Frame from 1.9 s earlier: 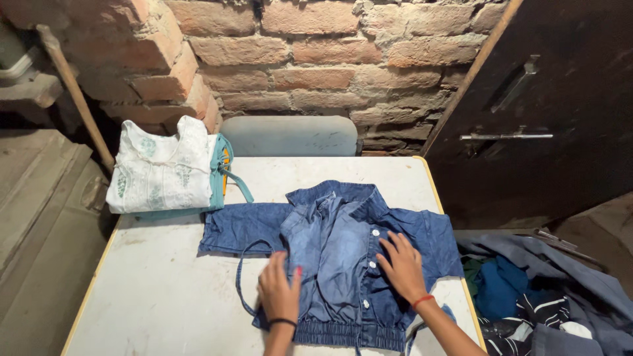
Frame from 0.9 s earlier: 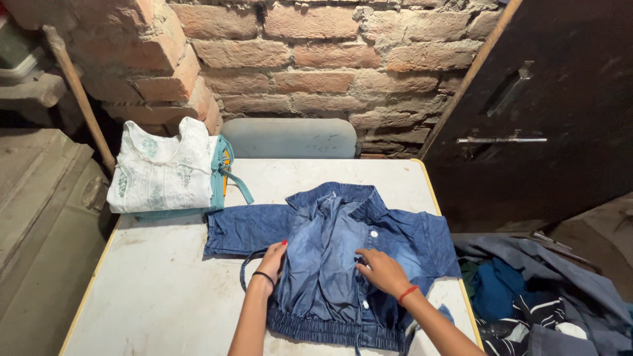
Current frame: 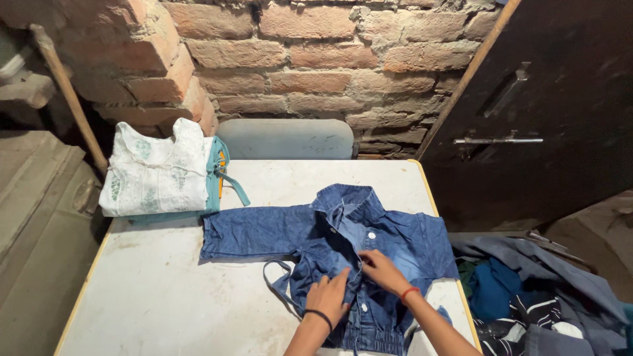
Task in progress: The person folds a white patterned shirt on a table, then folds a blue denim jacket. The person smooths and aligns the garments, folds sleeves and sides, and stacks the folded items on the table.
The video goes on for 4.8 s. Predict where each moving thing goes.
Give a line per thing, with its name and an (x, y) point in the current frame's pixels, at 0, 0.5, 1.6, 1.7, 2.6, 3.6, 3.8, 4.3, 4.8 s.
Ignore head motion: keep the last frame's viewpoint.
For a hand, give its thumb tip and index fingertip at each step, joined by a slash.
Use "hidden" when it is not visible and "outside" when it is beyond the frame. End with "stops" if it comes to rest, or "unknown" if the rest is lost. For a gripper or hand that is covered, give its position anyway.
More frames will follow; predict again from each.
left hand: (348, 306)/(346, 268) (334, 324)/(326, 297) (287, 247)/(264, 224) (291, 250)/(265, 225) (315, 301)/(320, 281) (356, 228)/(357, 208) (361, 214)/(370, 193) (354, 211)/(341, 213) (329, 212)/(345, 200)
right hand: (362, 263)/(360, 252) (338, 246)/(332, 221) (377, 280)/(374, 244) (375, 284)/(370, 249) (379, 344)/(369, 321) (390, 221)/(388, 208) (377, 206)/(374, 189) (374, 199)/(387, 204) (400, 207)/(392, 207)

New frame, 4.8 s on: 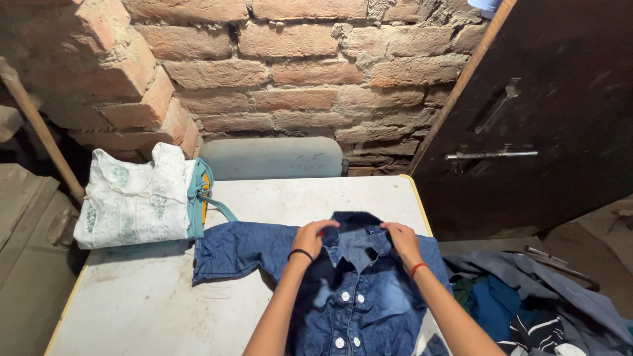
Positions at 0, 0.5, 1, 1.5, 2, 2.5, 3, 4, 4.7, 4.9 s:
left hand: (317, 235)/(333, 222) (317, 253)/(322, 225) (322, 239)/(313, 222) (337, 226)/(334, 226) (325, 227)/(319, 218) (315, 253)/(294, 238) (315, 249)/(301, 231) (339, 220)/(324, 208) (350, 221)/(349, 210) (373, 236)/(374, 226)
right hand: (390, 227)/(382, 227) (381, 234)/(383, 236) (381, 233)/(378, 229) (377, 229)/(378, 243) (389, 241)/(385, 234) (396, 255)/(398, 239) (399, 251)/(398, 239) (338, 264)/(345, 256) (371, 253)/(372, 244) (386, 251)/(396, 243)

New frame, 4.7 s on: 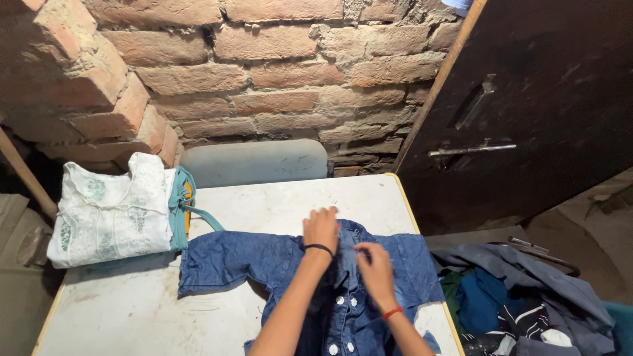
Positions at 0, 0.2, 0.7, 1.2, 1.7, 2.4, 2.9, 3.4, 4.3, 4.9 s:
left hand: (337, 225)/(335, 214) (360, 238)/(360, 228) (367, 240)/(349, 223) (356, 230)/(348, 217) (364, 247)/(351, 222) (327, 272)/(335, 257) (336, 245)/(333, 233) (333, 312)/(327, 287) (308, 300)/(296, 279) (302, 233)/(308, 213)
right hand: (359, 256)/(359, 247) (374, 252)/(384, 243) (370, 256)/(374, 248) (368, 265)/(376, 260) (359, 270)/(359, 260) (363, 256)/(348, 240) (351, 247)/(349, 238) (347, 295)/(350, 272) (379, 291)/(384, 271) (364, 243)/(353, 224)

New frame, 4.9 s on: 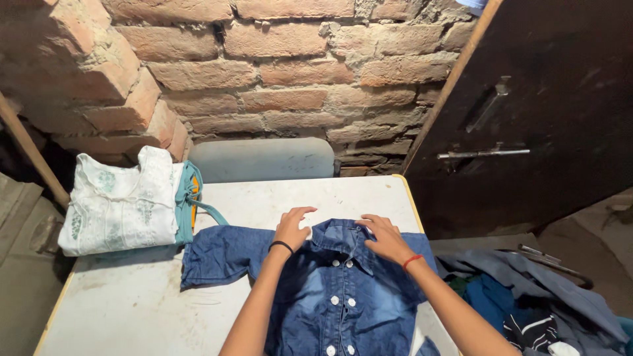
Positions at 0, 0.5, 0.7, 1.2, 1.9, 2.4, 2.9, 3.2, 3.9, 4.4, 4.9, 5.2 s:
blue denim jacket: (343, 296) (342, 296) (341, 295) (343, 295) (344, 294) (342, 293) (348, 295) (349, 299) (355, 285) (358, 187) (344, 274) (340, 279)
left hand: (306, 231)/(313, 211) (301, 239)/(303, 236) (302, 233)/(304, 232) (303, 234)/(304, 236) (319, 217)/(320, 205) (316, 224)/(321, 214) (333, 236)/(310, 218) (331, 244)/(313, 226) (325, 226)/(313, 194) (316, 184)/(308, 161) (314, 343)/(321, 325) (301, 334)/(312, 320)
right hand: (368, 243)/(358, 223) (329, 253)/(337, 248) (322, 256)/(334, 257) (320, 227)/(330, 231) (320, 246)/(326, 245) (329, 248)/(333, 235) (376, 243)/(381, 223) (380, 254)/(383, 237) (416, 232)/(415, 216) (426, 199)/(433, 181) (388, 344)/(378, 327) (408, 323)/(398, 304)

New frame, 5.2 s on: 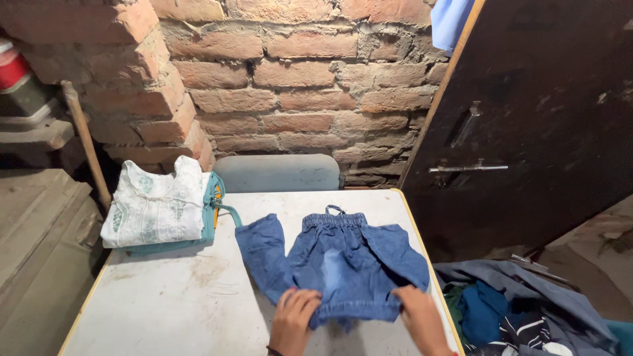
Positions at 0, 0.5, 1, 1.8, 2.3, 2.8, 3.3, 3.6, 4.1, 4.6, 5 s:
blue denim jacket: (342, 269) (359, 299) (333, 278) stops
left hand: (307, 314)/(317, 301) (295, 242)/(294, 211) (309, 273)/(312, 263) (338, 346)/(340, 336) (301, 324)/(307, 318) (284, 320)/(303, 319) (308, 334)/(311, 320) (299, 328)/(300, 315) (351, 334)/(347, 323) (321, 318)/(331, 310) (299, 316)/(304, 318)
right hand: (401, 310)/(393, 292) (436, 234)/(428, 216) (378, 260)/(373, 247) outside/(345, 347) outside outside (380, 349)/(379, 336) (396, 334)/(402, 305) (323, 349)/(313, 322) (331, 348)/(337, 338) (362, 340)/(360, 334)

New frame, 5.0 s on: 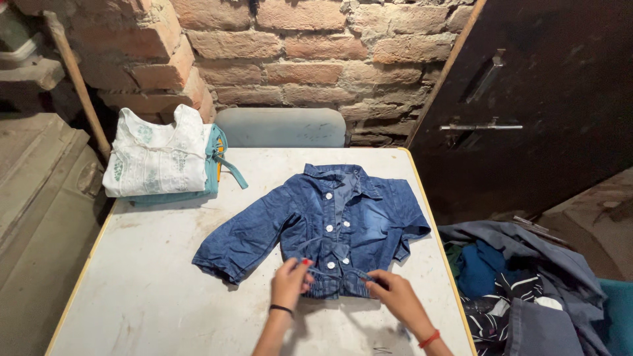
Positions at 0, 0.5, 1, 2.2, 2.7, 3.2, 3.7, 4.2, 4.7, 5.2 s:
left hand: (305, 263)/(310, 265) (317, 276)/(320, 260) (335, 276)/(333, 271) (343, 272)/(343, 263) (341, 279)/(341, 270) (340, 267)/(337, 266) (340, 270)/(335, 270) (348, 276)/(344, 275) (336, 280)/(324, 277) (329, 282)/(324, 282)
right hand: (368, 285)/(365, 280) (373, 296)/(376, 298) (374, 301)/(367, 296) (344, 273)/(343, 268) (348, 283)/(344, 277) (356, 271)/(354, 255) (369, 281)/(362, 274) (364, 291)/(365, 281) (367, 291)/(370, 296) (365, 301)/(369, 289)

